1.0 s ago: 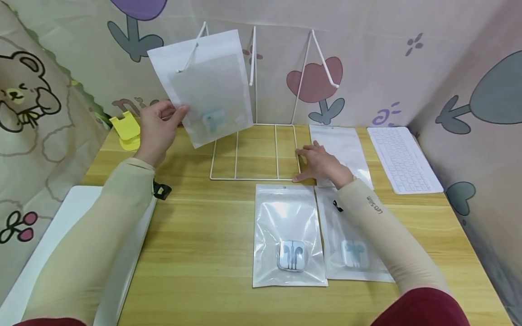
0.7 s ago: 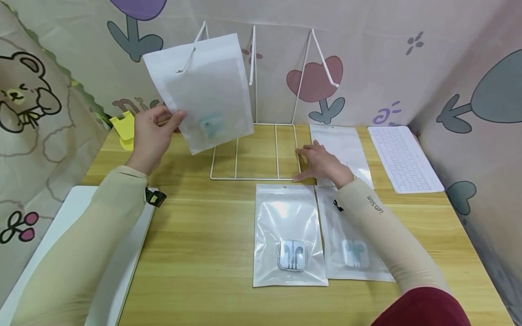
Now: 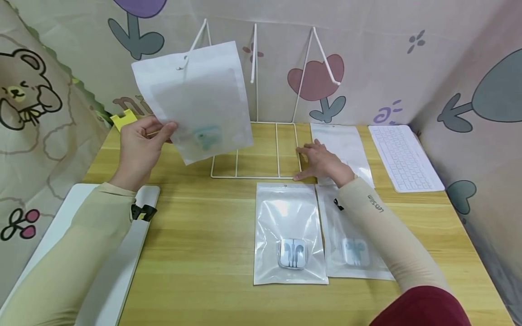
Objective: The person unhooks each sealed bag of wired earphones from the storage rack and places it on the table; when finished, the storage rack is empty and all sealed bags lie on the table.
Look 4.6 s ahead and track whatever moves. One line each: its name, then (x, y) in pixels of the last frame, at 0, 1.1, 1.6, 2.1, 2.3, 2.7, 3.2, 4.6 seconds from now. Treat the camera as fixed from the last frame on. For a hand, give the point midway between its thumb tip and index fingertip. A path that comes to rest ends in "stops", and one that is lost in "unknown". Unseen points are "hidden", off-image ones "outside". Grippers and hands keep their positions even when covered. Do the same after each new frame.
sealed bag of teal earphones: (198, 101) (191, 112) (207, 163) (213, 199) (214, 209) (209, 223) (214, 237) (214, 231)
left hand: (170, 123) (159, 141) (168, 177) (177, 206) (179, 212) (175, 224) (177, 236) (172, 221)

